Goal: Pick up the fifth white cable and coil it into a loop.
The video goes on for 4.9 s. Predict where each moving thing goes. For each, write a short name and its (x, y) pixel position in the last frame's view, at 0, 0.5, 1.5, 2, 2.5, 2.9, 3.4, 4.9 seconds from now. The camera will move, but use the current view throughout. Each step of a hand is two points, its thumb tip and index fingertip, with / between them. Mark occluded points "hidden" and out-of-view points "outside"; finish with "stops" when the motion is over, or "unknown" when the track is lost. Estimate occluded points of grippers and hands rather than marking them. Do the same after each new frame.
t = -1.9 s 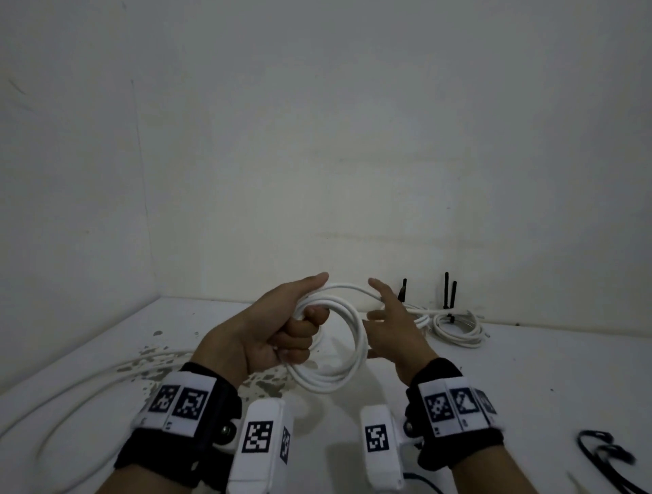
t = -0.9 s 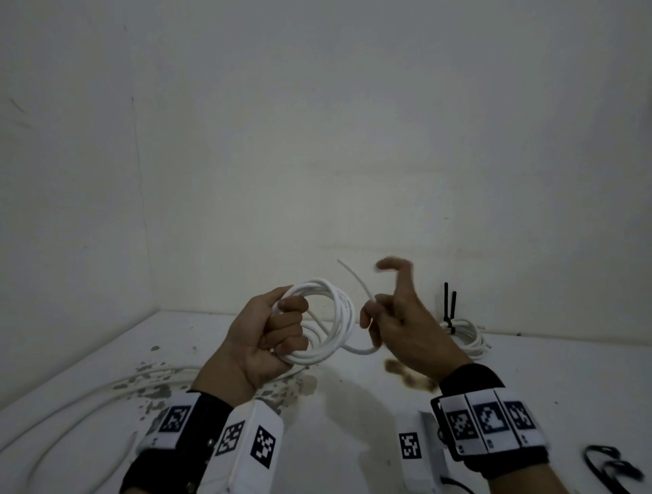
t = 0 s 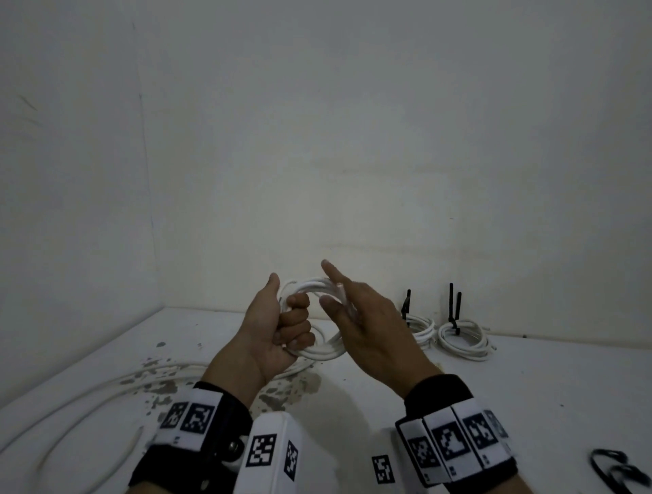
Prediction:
white cable (fifth): (316, 319) (289, 337) (294, 317) (311, 337) (325, 352) (320, 347) (323, 336) (331, 358)
left hand: (275, 271)/(292, 303) (267, 295)/(261, 320) (280, 270)/(305, 300) (302, 275)/(336, 309) (317, 280)/(329, 336) (321, 272)/(308, 322) (331, 289)/(306, 313) (329, 272)/(335, 329)
right hand: (324, 297)/(320, 262) (369, 246)/(370, 286) (286, 322)/(286, 331) (315, 308)/(314, 310) (338, 312)/(340, 321) (346, 300)/(329, 301) (347, 304)/(336, 303) (328, 302)/(323, 326)

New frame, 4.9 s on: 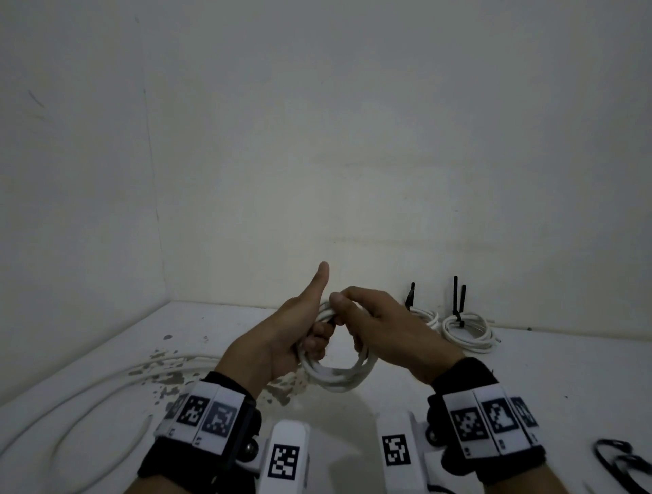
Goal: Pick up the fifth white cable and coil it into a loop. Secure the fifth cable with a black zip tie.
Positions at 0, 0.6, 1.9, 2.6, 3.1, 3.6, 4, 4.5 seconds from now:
white cable (fifth): (335, 348) (350, 308) (362, 327) (349, 335) (348, 347) (465, 405) (552, 424) (573, 431)
black zip tie: (620, 463) (620, 463) (620, 463) (620, 463) (620, 463) (620, 463) (620, 463) outside
left hand: (333, 263)/(339, 320) (320, 254)/(322, 294) (354, 276)/(357, 318) (348, 286)/(324, 313) (329, 292)/(330, 327) (457, 342)/(465, 385) (537, 355)/(552, 400) (545, 362)/(572, 406)
right hand: (332, 293)/(327, 317) (371, 266)/(355, 288) (368, 269)/(380, 300) (354, 273)/(361, 319) (375, 283)/(357, 321) (639, 419)/outside outside outside

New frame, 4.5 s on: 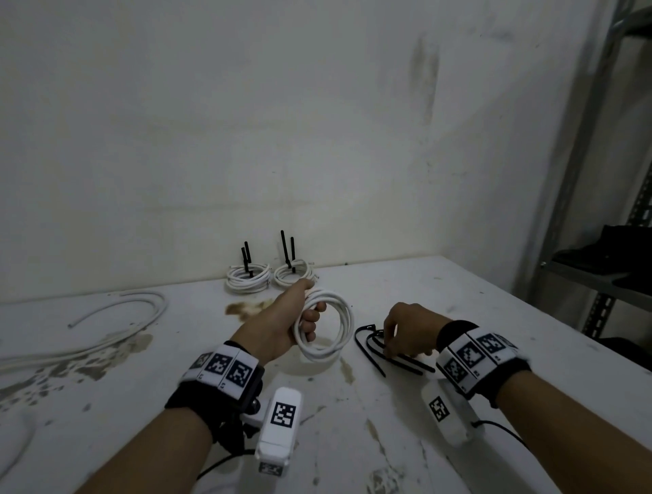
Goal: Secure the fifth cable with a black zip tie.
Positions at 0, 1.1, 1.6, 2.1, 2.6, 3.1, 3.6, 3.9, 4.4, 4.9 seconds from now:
white cable (fifth): (324, 326) (264, 331) (207, 320) (182, 320) (173, 320) (155, 324) (169, 318) (139, 323) (172, 324) (154, 313)
black zip tie: (385, 346) (265, 296) (215, 280) (193, 275) (192, 275) (190, 288) (182, 284) (136, 288) (181, 279) (147, 281)
left hand: (313, 284)/(320, 310) (256, 279)/(255, 305) (202, 273)/(204, 289) (183, 272)/(181, 287) (176, 275)/(186, 267) (171, 280)/(185, 279) (164, 266)/(166, 306) (119, 272)/(127, 305) (159, 280)/(172, 310) (129, 269)/(141, 294)
right hand: (388, 351)/(392, 347) (273, 303)/(271, 308) (205, 304)/(206, 296) (180, 255)/(183, 264) (188, 258)/(185, 251) (179, 273)/(176, 273) (172, 261)/(178, 268) (127, 298)/(135, 305) (183, 234)/(183, 251) (109, 257)/(135, 257)

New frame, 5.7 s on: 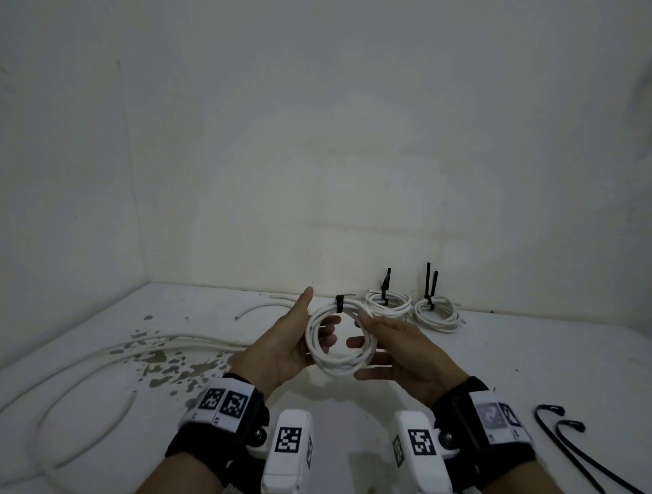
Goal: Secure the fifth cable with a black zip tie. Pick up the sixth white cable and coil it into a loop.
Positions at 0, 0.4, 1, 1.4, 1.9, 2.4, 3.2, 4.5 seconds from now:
white cable (fifth): (340, 336) (351, 332) (343, 306) stops
black zip tie: (339, 304) (349, 299) (346, 284) stops
white cable (sixth): (132, 354) (132, 354) (132, 354) (132, 354) (132, 354) (132, 354) (124, 333) (312, 340)
left hand: (315, 290)/(341, 325) (322, 324)/(337, 327) (324, 312)/(329, 317) (322, 308)/(324, 310) (260, 325)/(259, 327) (65, 390)/(50, 381) (95, 334)/(93, 357) (290, 208)/(306, 213)
right hand: (359, 315)/(352, 331) (371, 335)/(368, 338) (357, 320)/(354, 319) (359, 324)/(357, 323) (303, 336)/(308, 334) (152, 375)/(151, 371) (175, 231)/(192, 254) (323, 352)/(350, 378)

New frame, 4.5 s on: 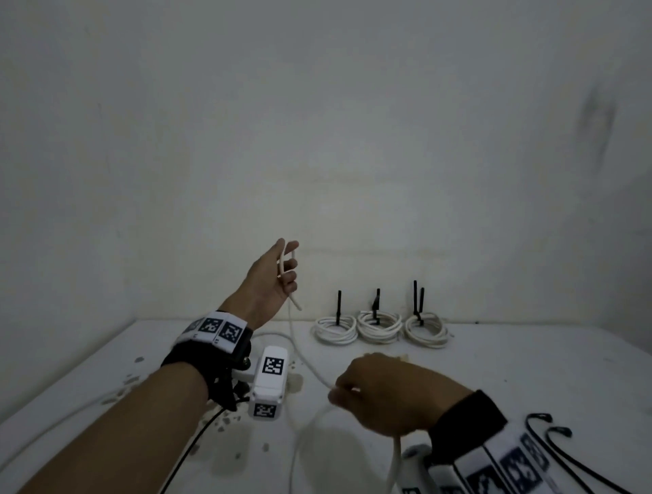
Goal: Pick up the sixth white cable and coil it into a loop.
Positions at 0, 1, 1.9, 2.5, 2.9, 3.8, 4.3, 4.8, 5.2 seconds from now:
white cable (sixth): (311, 369) (390, 252) (325, 282) (354, 282) (342, 296) (304, 291) (289, 290) (264, 284) (254, 287)
left hand: (282, 243)/(298, 246) (352, 279)/(330, 314) (309, 249)/(318, 293) (353, 266)/(330, 297) (324, 283)/(307, 300) (247, 274)/(238, 305) (221, 279)/(208, 309) (194, 285)/(198, 311) (215, 289)/(217, 294)
right hand: (328, 387)/(355, 410) (415, 238)/(414, 256) (338, 291)/(345, 294) (367, 290)/(383, 292) (403, 274)/(419, 286) (391, 255)/(399, 286) (366, 262)/(382, 286) (375, 284)/(375, 293) (320, 337)/(322, 327)

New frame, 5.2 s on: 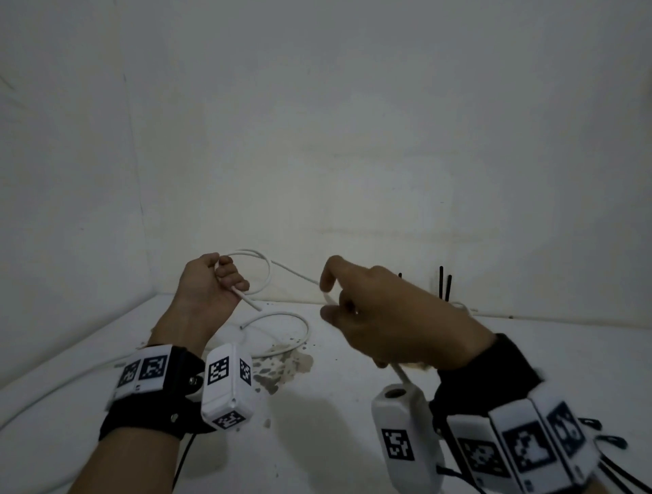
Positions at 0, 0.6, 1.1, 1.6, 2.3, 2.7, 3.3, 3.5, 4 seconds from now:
white cable (sixth): (270, 269) (291, 261) (336, 296) (324, 306) (352, 300) (314, 273) (327, 270) (347, 264) (305, 261)
left hand: (222, 258)/(222, 262) (272, 245)/(276, 257) (334, 273)/(343, 293) (304, 262)/(314, 266) (348, 248)/(336, 285) (285, 231)/(278, 264) (296, 233)/(292, 265) (315, 233)/(307, 265) (281, 229)/(267, 257)
right hand: (322, 304)/(325, 295) (279, 318)/(282, 304) (355, 242)/(363, 247) (336, 278)/(346, 281) (378, 234)/(394, 235) (385, 295)/(386, 310) (343, 264)/(349, 269) (344, 266)/(363, 256) (332, 286)/(359, 308)

